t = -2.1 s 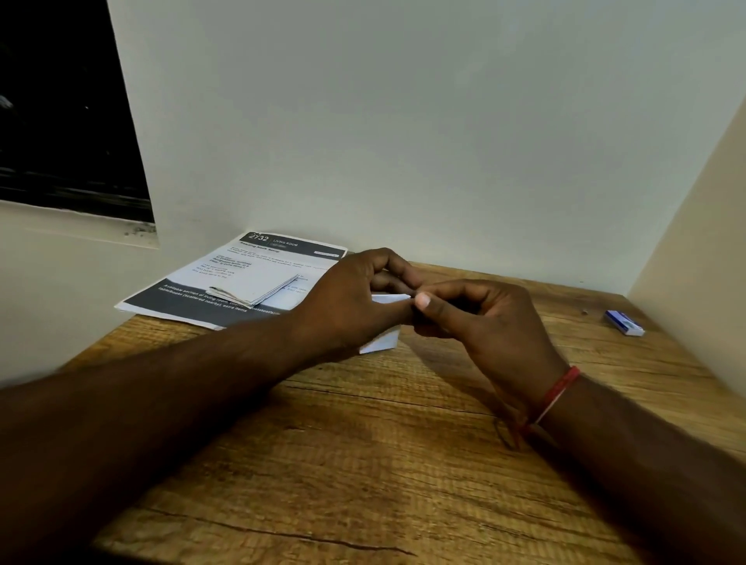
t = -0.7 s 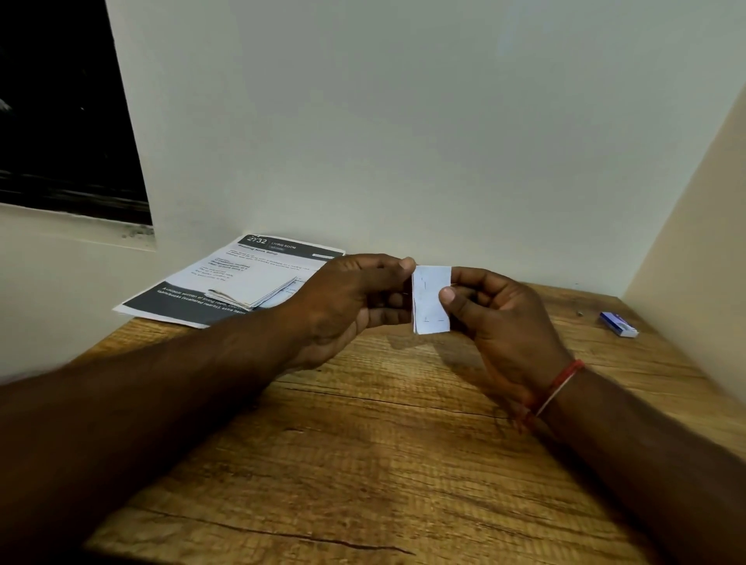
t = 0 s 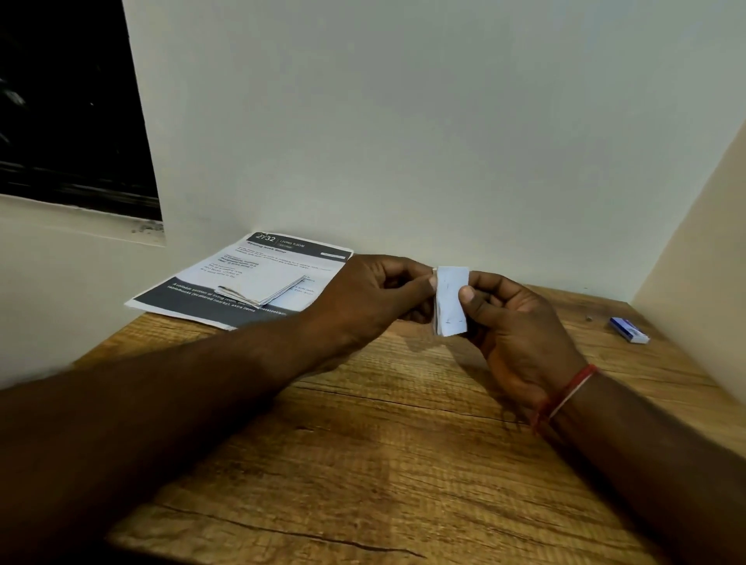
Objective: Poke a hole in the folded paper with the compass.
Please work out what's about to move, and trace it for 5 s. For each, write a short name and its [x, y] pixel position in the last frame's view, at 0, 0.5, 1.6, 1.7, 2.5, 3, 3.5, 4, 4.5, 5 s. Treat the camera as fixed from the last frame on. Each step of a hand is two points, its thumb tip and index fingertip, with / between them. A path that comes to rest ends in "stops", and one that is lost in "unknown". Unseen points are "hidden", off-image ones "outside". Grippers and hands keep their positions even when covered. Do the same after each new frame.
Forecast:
small folded white paper: [451, 301] [461, 304] [431, 297] [437, 293] [437, 280] [433, 278] [438, 272] [421, 269] [430, 255] [436, 265]
metal stapler with blue tip: hidden hidden hidden hidden hidden hidden hidden [474, 321] [434, 303] [433, 304]
left hand: [427, 283]/[435, 287] [444, 300]/[445, 308] [426, 287]/[430, 291] [428, 294]/[430, 283] [425, 308]/[424, 287] [425, 302]/[428, 289] [413, 289]/[410, 279] [402, 284]/[397, 271] [411, 282]/[403, 259] [414, 288]/[407, 260]
right hand: [462, 295]/[456, 283] [453, 300]/[447, 297] [440, 298]/[432, 296] [447, 298]/[440, 297] [439, 311]/[445, 316] [442, 304]/[443, 316] [451, 293]/[449, 306] [466, 327]/[473, 321] [434, 320]/[434, 308] [433, 318]/[435, 302]

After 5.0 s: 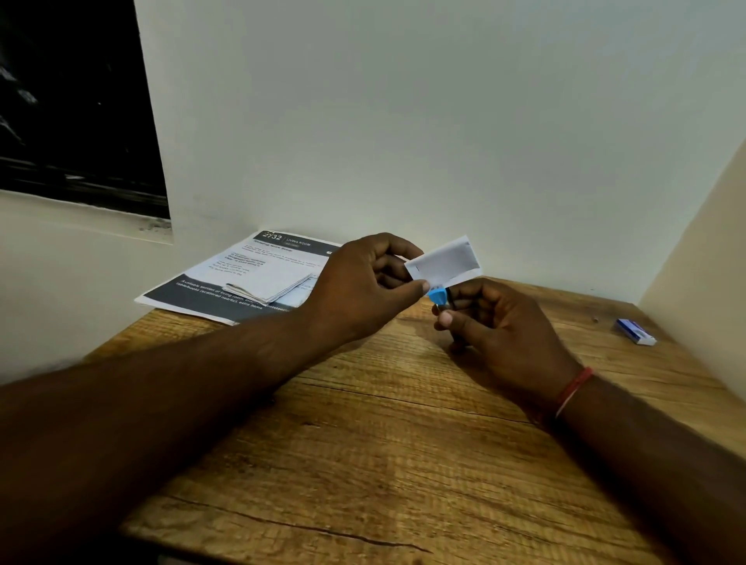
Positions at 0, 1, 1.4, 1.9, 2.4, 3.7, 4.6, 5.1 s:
small folded white paper: [444, 264] [433, 275] [432, 275] [430, 268] [420, 264] [459, 297] [449, 311] [451, 288]
metal stapler with blue tip: [442, 303] [440, 303] [438, 299] [437, 304] [548, 306] [601, 327] stops
left hand: [422, 287]/[415, 259] [441, 308]/[431, 292] [440, 304]/[429, 294] [413, 266]/[422, 280] [416, 285]/[411, 277] [421, 270]/[435, 286] [421, 295]/[428, 295] [426, 301]/[421, 290]
right hand: [441, 317]/[442, 301] [441, 317]/[440, 314] [441, 318]/[439, 315] [444, 320]/[441, 307] [539, 313]/[552, 312] [464, 289]/[465, 291] [456, 299]/[454, 301] [460, 304]/[476, 295]

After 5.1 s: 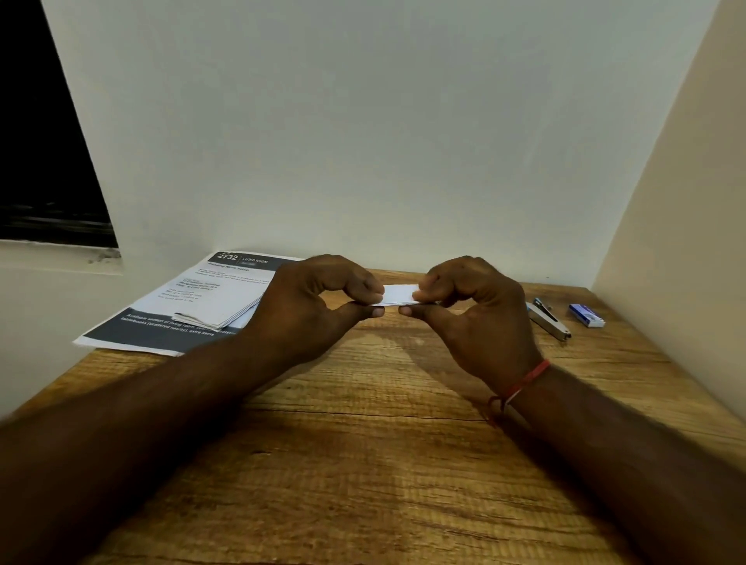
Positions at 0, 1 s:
small folded white paper: [399, 295] [291, 287]
left hand: [376, 310]/[369, 300] [281, 283]/[277, 283]
right hand: [409, 310]/[423, 299] [407, 321]/[408, 299]

